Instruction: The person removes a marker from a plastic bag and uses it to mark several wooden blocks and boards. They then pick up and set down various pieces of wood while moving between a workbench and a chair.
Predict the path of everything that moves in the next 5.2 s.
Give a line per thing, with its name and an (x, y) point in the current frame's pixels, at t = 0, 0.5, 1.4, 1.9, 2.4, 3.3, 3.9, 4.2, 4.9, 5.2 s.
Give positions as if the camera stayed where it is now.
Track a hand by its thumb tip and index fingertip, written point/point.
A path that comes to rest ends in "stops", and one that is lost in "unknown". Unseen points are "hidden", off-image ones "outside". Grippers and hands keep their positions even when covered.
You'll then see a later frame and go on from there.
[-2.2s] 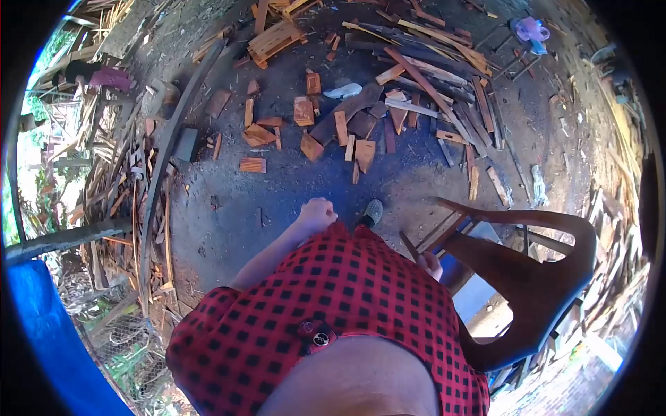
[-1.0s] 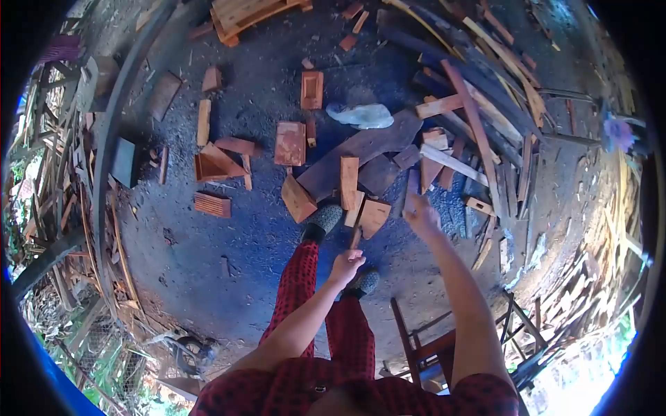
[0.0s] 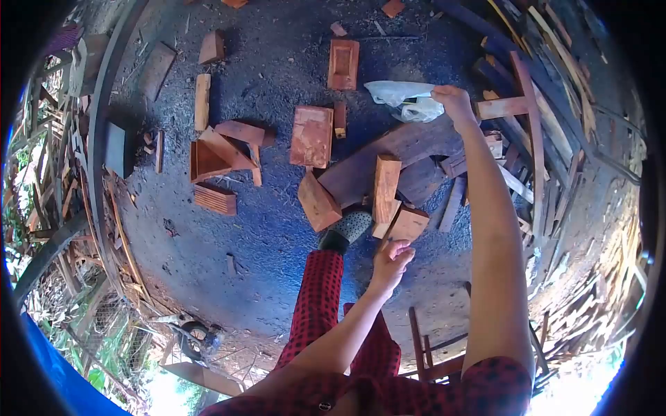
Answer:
clear plastic bag: (406, 99) (403, 95) (410, 88) (413, 88) (407, 84) (448, 271) (499, 347) (499, 408) outside outside
blue marker with red end: hidden hidden (404, 94) (402, 95) (403, 96) (487, 260) (507, 365) hidden hidden hidden
left hand: (412, 250)/(409, 243) (415, 248)/(413, 241) (412, 249)/(408, 242) (408, 246)/(405, 239) (415, 248)/(411, 240) (437, 296)/(441, 283) (481, 365)/(480, 363) outside unknown
right hand: (429, 95)/(431, 89) (434, 106)/(438, 88) (398, 106)/(389, 93) (403, 103)/(400, 94) (426, 95)/(420, 88) (448, 297)/(448, 293) (491, 378)/(499, 374) outside outside outside

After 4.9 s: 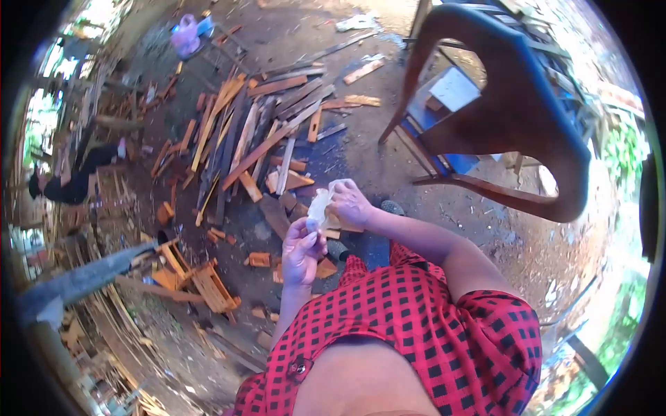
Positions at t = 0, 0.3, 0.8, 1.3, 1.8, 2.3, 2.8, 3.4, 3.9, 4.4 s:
clear plastic bag: (322, 209) (346, 202) (366, 218) (405, 242) (522, 246) (591, 214) (610, 183) (593, 131) (587, 130) (587, 130)
blue marker with red end: hidden hidden hidden (468, 255) (562, 249) (620, 216) (636, 167) (635, 156) (617, 112) (608, 93)
red marker cap: hidden hidden hidden (488, 250) (568, 257) (617, 231) (634, 186) (633, 172) hidden hidden
left hand: (312, 235)/(308, 218) (339, 218)/(334, 210) (348, 232)/(343, 231) (383, 267)/(381, 265) (524, 260)/(522, 259) (609, 222)/(607, 211) (625, 177)/(626, 171) (611, 135)/(611, 133) (614, 109)/(610, 105) (603, 86)/(602, 89)
right hand: (337, 214)/(332, 210) (380, 203)/(373, 201) (424, 217)/(423, 214) (478, 254)/(478, 247) (567, 253)/(566, 248) (619, 232)/(619, 227) (637, 186)/(636, 181) (635, 174)/(634, 170) (621, 126)/(618, 123) (611, 103)/(606, 98)

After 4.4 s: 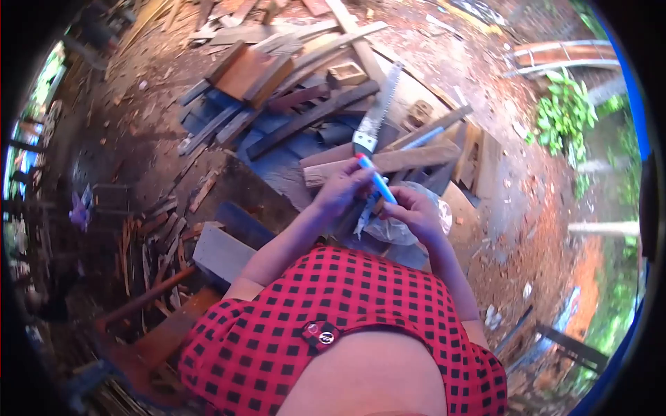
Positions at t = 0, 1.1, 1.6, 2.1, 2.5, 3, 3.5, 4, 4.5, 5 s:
blue marker with red end: (378, 181) (488, 177) (437, 115) (389, 86) (381, 79) (379, 82) (354, 75) (309, 64) (293, 56) (294, 56)
long dark wooden board: (314, 120) (314, 120) (314, 120) (321, 114) (318, 119) (320, 125) (304, 129) stops
short reddish wooden block: (299, 99) (299, 99) (299, 99) (299, 99) (299, 99) (299, 97) (299, 102) (275, 88) (271, 77) (271, 77)
left hand: (369, 167)/(375, 168) (345, 207)/(348, 213) (281, 138)/(283, 141) (287, 139)/(277, 124) (286, 137)/(278, 125) (276, 111)/(267, 95) (278, 119)/(270, 108) (255, 101)/(240, 94) (249, 96)/(236, 96) (246, 96)/(234, 96)
right hand: (388, 202)/(380, 192) (483, 171)/(485, 169) (419, 115)/(419, 111) (373, 90)/(382, 85) (368, 85)/(370, 85) (367, 89)/(369, 86) (347, 78)/(353, 69) (293, 61)/(295, 62) (280, 55)/(284, 56) (278, 56)/(284, 58)

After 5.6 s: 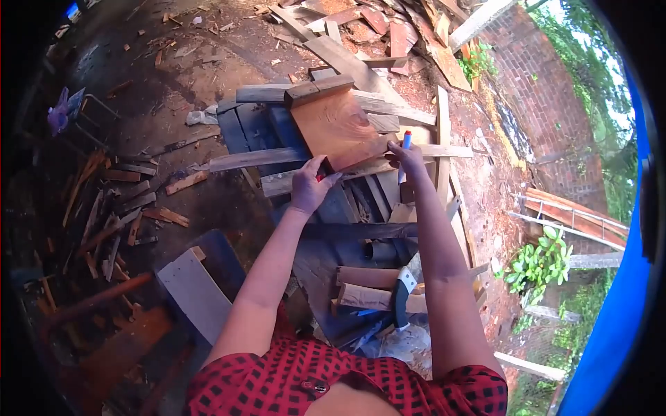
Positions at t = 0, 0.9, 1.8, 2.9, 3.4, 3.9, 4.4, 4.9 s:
blue marker with red end: (405, 154) (405, 143) (436, 169) (405, 136) (411, 132) (408, 131) (400, 130) (406, 139)
short reddish wooden block: (360, 153) (357, 154) (378, 171) (356, 150) (359, 149) (357, 149) (355, 151) (354, 154)
left hand: (339, 173)/(326, 157) (340, 176)/(329, 158) (355, 189)/(351, 198) (337, 160)/(335, 167) (341, 159)/(334, 164) (335, 159)/(330, 163) (339, 161)/(339, 164) (343, 177)/(336, 158)
right hand: (389, 142)/(390, 147) (390, 141)/(392, 149) (422, 165)/(420, 167) (393, 134)/(389, 140) (396, 135)/(397, 141) (394, 135)/(396, 144) (391, 135)/(396, 141) (393, 136)/(392, 139)

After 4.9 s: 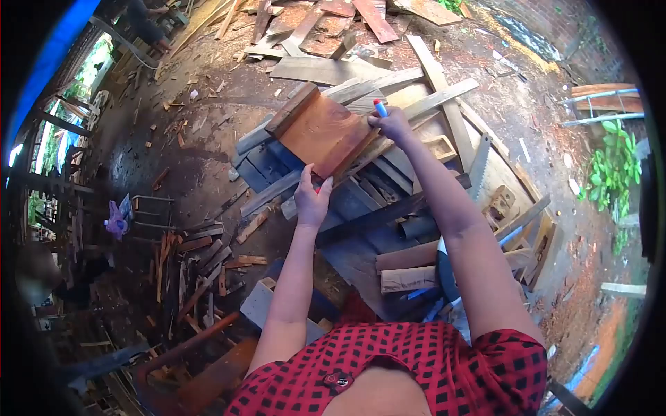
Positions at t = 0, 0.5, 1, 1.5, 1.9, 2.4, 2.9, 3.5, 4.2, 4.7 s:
blue marker with red end: (381, 110) (380, 112) (379, 112) (380, 113) (416, 113) (473, 178) (442, 147) (464, 172) (466, 180) (481, 184)
long dark wooden board: (375, 218) (375, 218) (375, 218) (375, 218) (375, 218) (407, 203) (376, 197) (395, 207) (383, 215) (345, 231)
short reddish wooden block: (343, 150) (342, 148) (342, 148) (342, 149) (343, 148) (346, 148) (346, 148) (346, 148) (345, 145) (422, 200)
left hand: (328, 178)/(314, 166) (333, 176)/(319, 168) (334, 175)/(319, 167) (334, 176)/(319, 167) (338, 180)/(317, 163) (371, 238)/(363, 219) (340, 247)/(328, 232) (352, 237)/(350, 216) (334, 177)/(315, 163) (398, 224)/(393, 209)
right hand: (366, 115)/(370, 117) (366, 116)/(375, 125) (366, 116)/(377, 126) (367, 115)/(376, 126) (404, 121)/(416, 130) (463, 185)/(468, 189) (429, 158)/(434, 158) (450, 179)/(452, 177) (455, 183)/(457, 183) (470, 170)/(469, 181)

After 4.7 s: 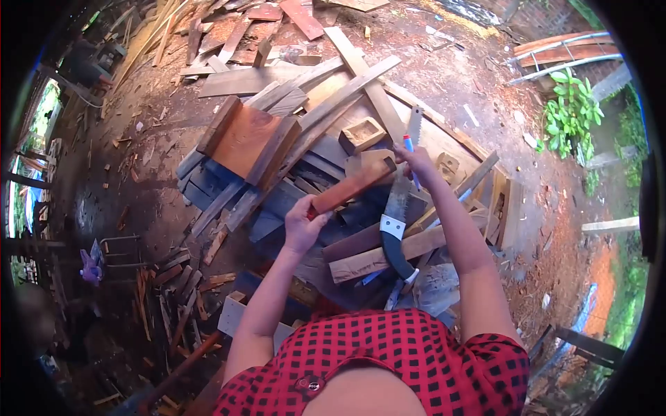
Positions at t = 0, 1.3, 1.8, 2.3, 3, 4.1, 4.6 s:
blue marker with red end: (411, 156) (404, 167) (400, 166) (405, 162) (407, 163) (403, 161) (393, 131)
long dark wooden board: (338, 219) (338, 219) (338, 219) (338, 219) (338, 219) (314, 217) (318, 232)
left hand: (329, 214)/(320, 201) (327, 211)/(321, 194) (324, 208)/(320, 189) (325, 207)/(320, 186) (327, 210)/(321, 186) (333, 209)/(324, 197) (339, 212)/(336, 214)
right hand: (395, 145)/(399, 156) (389, 171)/(390, 163) (388, 167)/(387, 161) (392, 166)/(391, 163) (394, 166)/(393, 163) (387, 151)/(390, 155) (379, 139)/(396, 148)

